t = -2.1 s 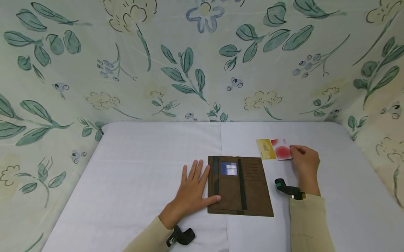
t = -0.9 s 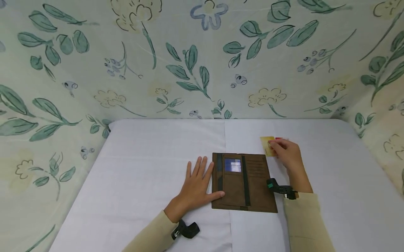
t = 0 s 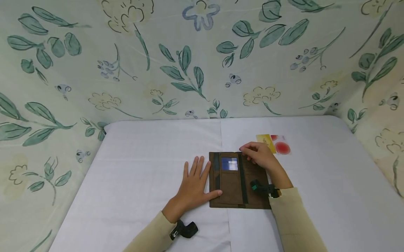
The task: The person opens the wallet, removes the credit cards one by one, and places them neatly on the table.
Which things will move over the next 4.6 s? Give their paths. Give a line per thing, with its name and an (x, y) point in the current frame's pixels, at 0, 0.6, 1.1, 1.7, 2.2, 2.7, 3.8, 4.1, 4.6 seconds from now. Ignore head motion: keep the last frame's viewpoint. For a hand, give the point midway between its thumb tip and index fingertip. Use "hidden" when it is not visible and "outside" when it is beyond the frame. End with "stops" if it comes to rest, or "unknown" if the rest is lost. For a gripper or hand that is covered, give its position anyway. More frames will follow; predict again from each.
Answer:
right hand: (244, 150) (241, 154) (241, 158) (238, 160) (239, 158) stops

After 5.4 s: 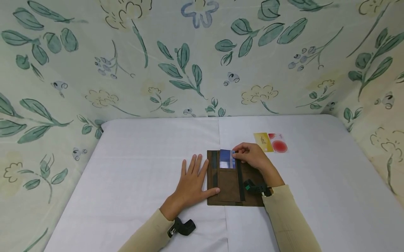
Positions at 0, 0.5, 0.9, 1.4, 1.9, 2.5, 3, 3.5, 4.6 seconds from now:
blue card with stripe: (228, 157) (227, 156) (227, 156) (228, 155) (228, 155) (229, 154) (229, 151) (229, 150) (234, 143)
right hand: (236, 153) (236, 152) (236, 153) (237, 151) (237, 152) (238, 152) (239, 149) (239, 148) (246, 144)

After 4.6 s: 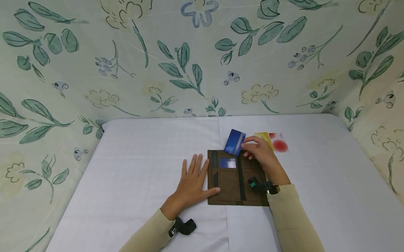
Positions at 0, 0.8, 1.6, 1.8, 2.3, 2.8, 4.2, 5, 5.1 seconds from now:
blue card with stripe: (235, 142) (271, 138) (300, 142) (300, 142) (297, 142) (296, 142) hidden (295, 144) (295, 144)
right hand: (246, 144) (282, 133) (313, 139) stops

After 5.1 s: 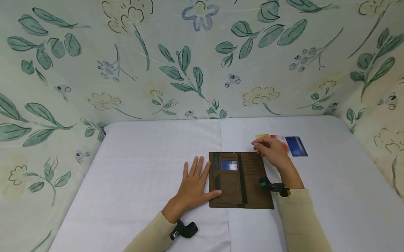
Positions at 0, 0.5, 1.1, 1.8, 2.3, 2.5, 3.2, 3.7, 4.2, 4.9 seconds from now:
right hand: (257, 144) (242, 156) (240, 161) (239, 163) (238, 162) (238, 161) (237, 160) stops

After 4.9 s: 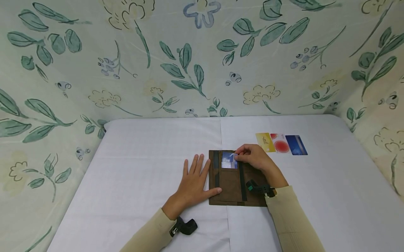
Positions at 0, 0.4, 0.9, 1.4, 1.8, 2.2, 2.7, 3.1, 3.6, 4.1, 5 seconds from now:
blue card with stripe: (230, 158) (230, 157) (230, 159) (231, 156) (231, 156) (232, 153) (231, 152) (231, 152) (235, 148) (248, 146) (272, 152)
right hand: (239, 156) (239, 153) (238, 155) (240, 152) (240, 153) (242, 150) (241, 149) (243, 151) (248, 147) (259, 142) (283, 145)

